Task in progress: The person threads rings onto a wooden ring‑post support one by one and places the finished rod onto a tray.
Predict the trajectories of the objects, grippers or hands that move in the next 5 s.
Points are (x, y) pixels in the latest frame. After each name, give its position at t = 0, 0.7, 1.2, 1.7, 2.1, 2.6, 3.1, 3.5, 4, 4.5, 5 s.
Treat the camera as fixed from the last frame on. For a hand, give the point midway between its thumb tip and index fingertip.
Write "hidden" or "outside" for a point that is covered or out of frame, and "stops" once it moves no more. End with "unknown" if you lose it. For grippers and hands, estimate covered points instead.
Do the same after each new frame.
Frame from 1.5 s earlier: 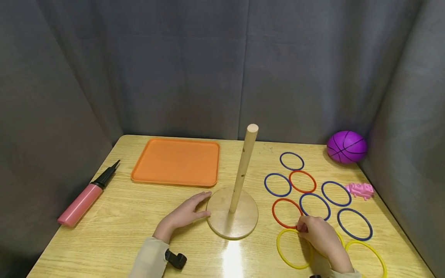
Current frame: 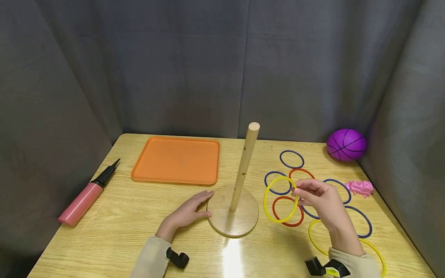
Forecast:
yellow plastic ring: (281, 199) (268, 146) (257, 141) (252, 162) (249, 178) (239, 198) (235, 205) stops
right hand: (290, 186) (287, 144) (276, 140) (269, 159) (262, 172) (252, 188) (245, 194) (245, 195) (249, 193) (270, 184) (282, 191)

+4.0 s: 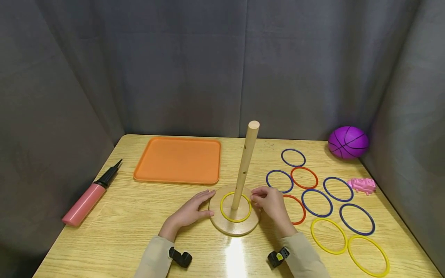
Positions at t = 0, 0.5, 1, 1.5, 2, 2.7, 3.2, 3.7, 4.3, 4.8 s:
red plastic ring: (290, 210) (290, 210) (290, 210) (289, 215) (283, 213) (277, 204) (275, 189) (276, 177) (261, 140) (251, 158)
right hand: (251, 192) (272, 183) (284, 189) (285, 196) (284, 197) (282, 189) (283, 177) (286, 164) (278, 135) (268, 151)

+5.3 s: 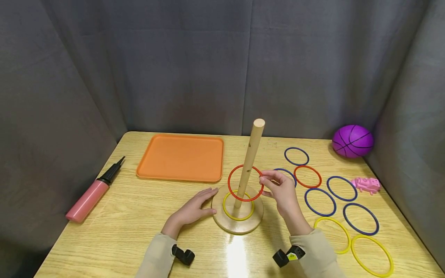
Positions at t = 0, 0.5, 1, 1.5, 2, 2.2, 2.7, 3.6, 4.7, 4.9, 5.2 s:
red plastic ring: (246, 183) (241, 201) (242, 204) stops
blue plastic ring: (283, 180) (283, 180) (283, 180) (283, 180) (283, 180) (283, 180) (283, 180) (274, 182) (272, 168) (272, 161) (276, 149)
right hand: (258, 174) (251, 188) (251, 191) (256, 188) (278, 168) (282, 166) (284, 169) (283, 177) (283, 161) (282, 157) (286, 149)

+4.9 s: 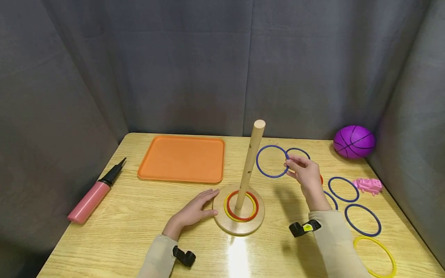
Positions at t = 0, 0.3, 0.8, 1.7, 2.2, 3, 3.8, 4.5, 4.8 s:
blue plastic ring: (273, 161) (276, 150) (284, 140) (254, 149) (247, 174) (243, 202) stops
right hand: (283, 158) (286, 150) (293, 140) (271, 144) (259, 165) (252, 190) (258, 188) (294, 165) (301, 162)

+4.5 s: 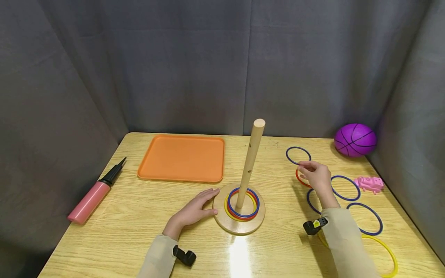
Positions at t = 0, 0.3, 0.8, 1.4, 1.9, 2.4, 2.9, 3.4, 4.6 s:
red plastic ring: (309, 176) (309, 176) (310, 177) (302, 178) (299, 176) (299, 172) (288, 148) (288, 132) (250, 161)
right hand: (295, 164) (301, 161) (310, 164) (308, 173) (305, 171) (306, 166) (298, 146) (299, 129) (267, 155)

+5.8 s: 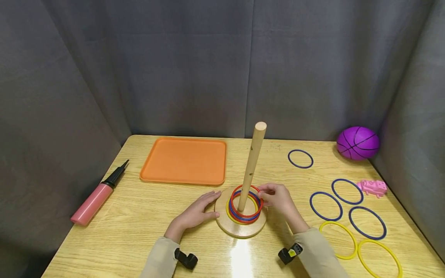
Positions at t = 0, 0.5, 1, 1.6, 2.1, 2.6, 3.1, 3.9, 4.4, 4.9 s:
blue plastic ring: (300, 159) (300, 159) (300, 159) (300, 159) (300, 159) (300, 159) (300, 159) (290, 172) (286, 177) (284, 175)
right hand: (256, 189) (258, 187) (283, 161) (299, 157) (301, 159) (301, 159) (301, 159) (290, 170) (287, 174) (287, 172)

